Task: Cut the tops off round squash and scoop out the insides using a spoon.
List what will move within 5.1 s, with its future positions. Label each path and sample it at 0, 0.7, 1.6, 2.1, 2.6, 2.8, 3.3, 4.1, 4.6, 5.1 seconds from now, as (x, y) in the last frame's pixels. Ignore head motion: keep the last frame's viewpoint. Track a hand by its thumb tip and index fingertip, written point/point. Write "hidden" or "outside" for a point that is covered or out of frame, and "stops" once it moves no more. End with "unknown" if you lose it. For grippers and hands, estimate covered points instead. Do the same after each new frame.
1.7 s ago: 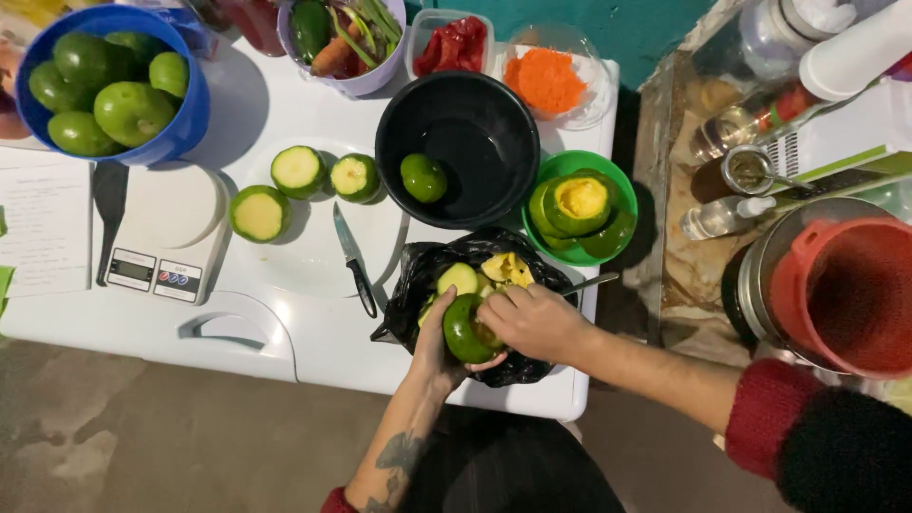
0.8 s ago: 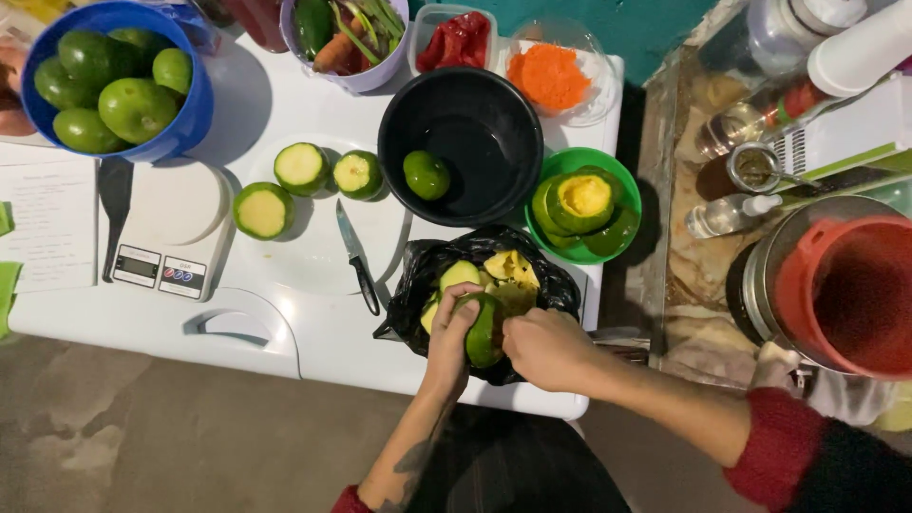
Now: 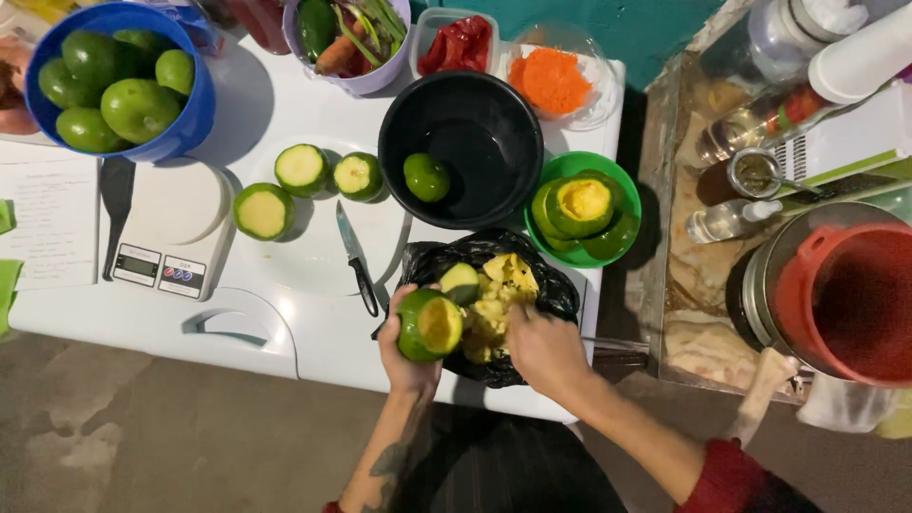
round green squash: (428, 325) (462, 325) (463, 322) (455, 319) (458, 318) (453, 317) (430, 310) (436, 317) (450, 326) (454, 323)
metal spoon: (581, 339) (559, 339) (560, 339) (560, 339) (558, 330) (561, 348) (587, 342) (532, 297) (529, 266) (547, 285)
left hand: (397, 314)/(415, 286) (451, 306)/(455, 289) (470, 321)/(466, 290) (447, 310)/(450, 287) (453, 312)/(455, 287) (452, 312)/(454, 283) (406, 302)/(418, 275) (405, 288)/(444, 279) (429, 285)/(458, 289) (439, 286)/(465, 284)
right hand: (512, 332)/(515, 332) (495, 334)/(493, 322) (490, 342)/(499, 356) (486, 342)/(491, 333) (495, 335)/(495, 324) (486, 343)/(494, 346) (502, 327)/(510, 335) (466, 308)/(471, 298) (482, 316)/(479, 310) (493, 327)/(492, 322)

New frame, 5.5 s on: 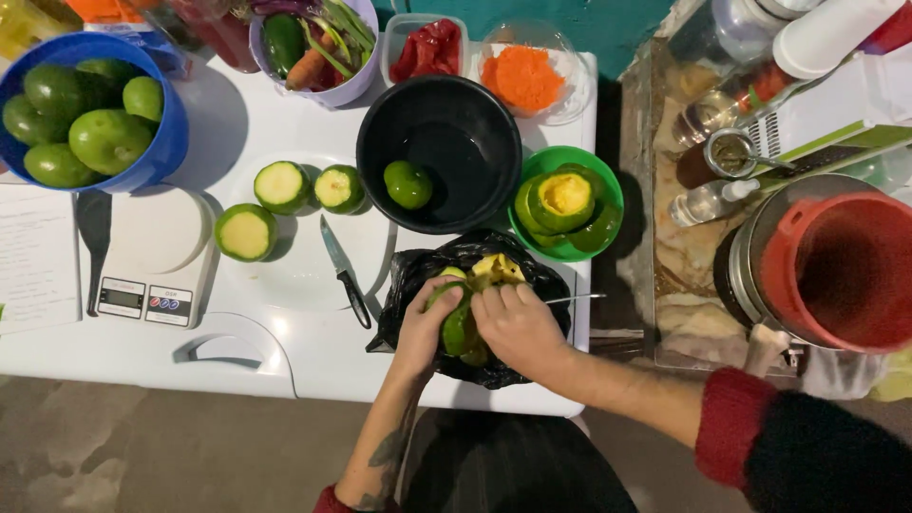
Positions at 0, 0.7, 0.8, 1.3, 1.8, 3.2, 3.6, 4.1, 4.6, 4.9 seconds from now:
round green squash: (456, 322) (468, 324) (463, 323) (463, 322) (442, 298) (471, 184) (466, 173) stops
round green squash: (408, 185) (408, 185) (408, 185) (408, 185) (408, 185) (408, 185) (418, 181) (447, 263) (463, 330) (468, 332)
metal spoon: (547, 301) (526, 392) (514, 392) (547, 284) (590, 346) (563, 310) (565, 308) (599, 331) (587, 327) (581, 322)
left hand: (448, 291)/(460, 284) (477, 330)/(474, 294) (474, 332)/(471, 294) (457, 291)/(461, 284) (452, 296)/(451, 263) (493, 174)/(468, 156) (421, 213)/(428, 154) (438, 258)/(446, 226) (437, 297)/(465, 292) (443, 297)/(472, 299)
right hand: (490, 318)/(492, 315) (486, 344)/(497, 361) (486, 341)/(497, 357) (495, 318)/(488, 305) (497, 327)/(504, 341) (498, 310)/(517, 307) (500, 306)/(517, 309) (512, 300)/(521, 297) (503, 321)/(503, 307) (514, 329)/(498, 307)

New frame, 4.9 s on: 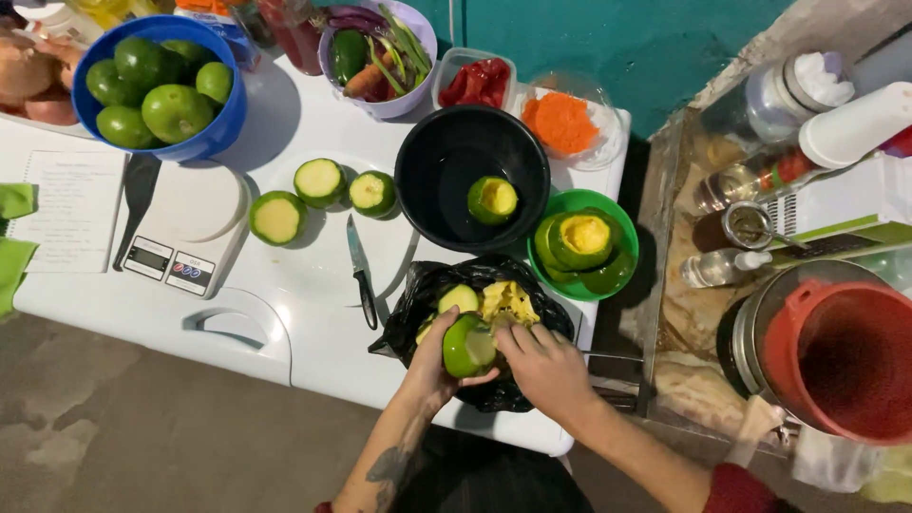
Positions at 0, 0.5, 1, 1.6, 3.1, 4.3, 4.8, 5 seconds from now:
round green squash: (470, 346) (471, 356) (472, 357) (472, 345) (467, 338) (456, 323) (438, 330) (448, 332)
metal spoon: (581, 353) (572, 344) (575, 374) (568, 341) (564, 392) (515, 398) (536, 346) (543, 344)
left hand: (452, 309)/(479, 316) (465, 316)/(489, 327) (465, 325)/(479, 321) (464, 306)/(487, 325) (452, 313)/(470, 301) (445, 301)/(454, 292) (413, 305)/(434, 293) (429, 302)/(446, 297)
right hand: (515, 350)/(504, 326) (508, 355)/(499, 334) (495, 348)/(503, 350) (509, 350)/(504, 331) (490, 346)/(496, 355) (486, 354)/(482, 360) (487, 341)/(491, 331) (485, 339)/(482, 322)

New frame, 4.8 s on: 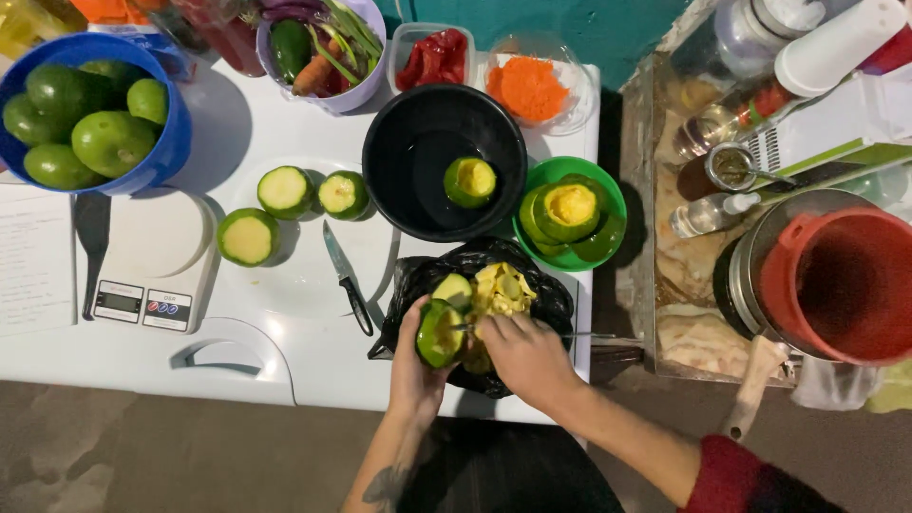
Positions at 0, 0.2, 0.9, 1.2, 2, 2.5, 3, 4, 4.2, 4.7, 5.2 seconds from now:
round green squash: (439, 333) (449, 333) (452, 334) (466, 337) (471, 335) (469, 324) (469, 325) (440, 318) (420, 319) (431, 326) (452, 334)
metal spoon: (542, 333) (548, 330) (562, 345) (569, 352) (572, 363) hidden hidden (523, 385) (575, 346) (525, 301) (545, 316)
left hand: (409, 314)/(427, 297) (424, 308)/(440, 298) (452, 329)/(444, 302) (450, 315)/(454, 297) (464, 318)/(470, 302) (474, 343)/(458, 286) (473, 317)/(472, 296) (440, 312)/(439, 289) (401, 308)/(405, 285) (402, 297)/(428, 292) (434, 302)/(445, 291)
right hand: (491, 336)/(493, 326) (488, 335)/(483, 318) (481, 339)/(485, 348) (491, 336)/(496, 339) (493, 338)/(500, 345) (498, 337)/(502, 338) (497, 337)/(504, 345) (483, 342)/(489, 351) (498, 329)/(503, 329) (468, 323)/(462, 304) (483, 323)/(479, 311)

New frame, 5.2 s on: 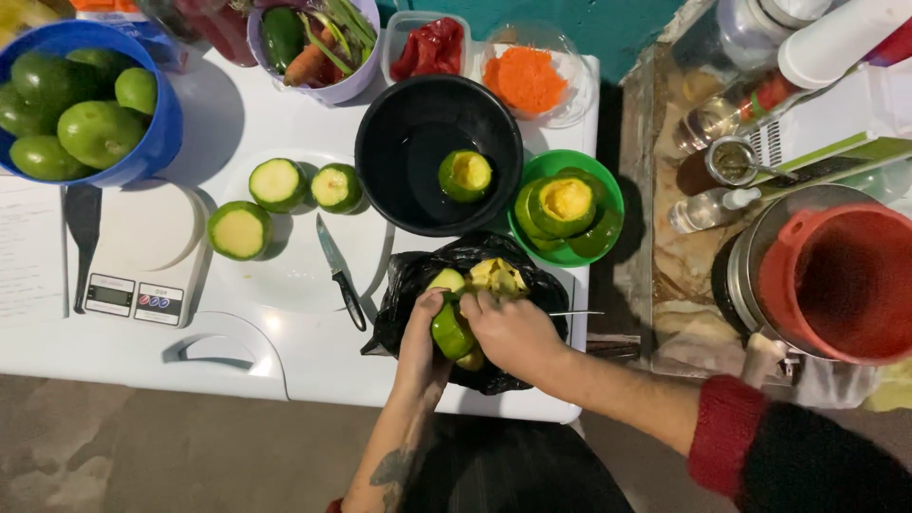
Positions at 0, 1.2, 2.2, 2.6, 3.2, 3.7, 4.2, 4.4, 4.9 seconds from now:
round green squash: (452, 329) (458, 316) (421, 320) (407, 323) (419, 310) (469, 328) (457, 328) (460, 322) (464, 312)
metal spoon: (547, 313) hidden (571, 326) (560, 303) (545, 313) (575, 336) (576, 323) (576, 318) (578, 305)
left hand: (434, 296)/(446, 285) (465, 315)/(464, 291) (388, 306)/(424, 291) (370, 311)/(403, 295) (388, 284)/(416, 272) (451, 298)/(463, 285) (461, 322)/(463, 293) (464, 334)/(464, 296) (463, 285)/(474, 277)
right hand: (483, 319)/(480, 307) (487, 332)/(497, 341) (526, 322)/(520, 299) (511, 305)/(497, 282) (506, 314)/(509, 302) (501, 334)/(496, 320) (491, 337)/(502, 348) (489, 340)/(501, 357) (508, 328)/(505, 318)

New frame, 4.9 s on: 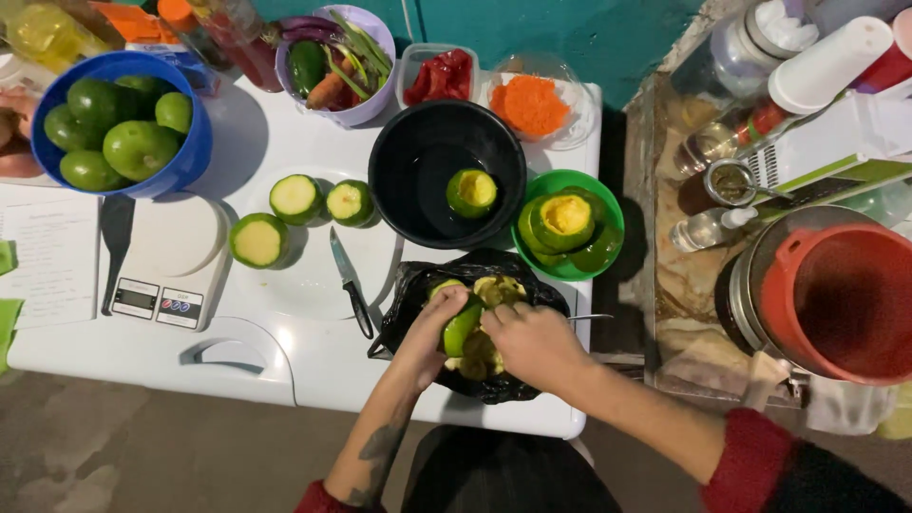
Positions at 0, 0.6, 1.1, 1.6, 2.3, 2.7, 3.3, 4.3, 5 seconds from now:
round green squash: (460, 325) (462, 328) (465, 331) (464, 324) (457, 321) (463, 315) (465, 306) (425, 309) (446, 319)
metal spoon: (569, 318) (551, 365) (537, 402) (544, 371) (555, 324) (572, 321) (576, 329) (611, 322) (546, 290)
left hand: (459, 298)/(470, 291) (453, 321)/(464, 292) (465, 344)/(471, 302) (454, 334)/(470, 299) (437, 288)/(458, 284) (448, 292)/(459, 281) (464, 300)/(469, 275) (389, 290)/(420, 274) (418, 289)/(446, 276)
right hand: (502, 339)/(499, 330) (487, 349)/(494, 362) (490, 351)/(499, 367) (483, 350)/(498, 366) (506, 342)/(495, 319) (514, 333)/(511, 326) (499, 327)/(505, 326) (527, 319)/(549, 322) (482, 313)/(477, 300)

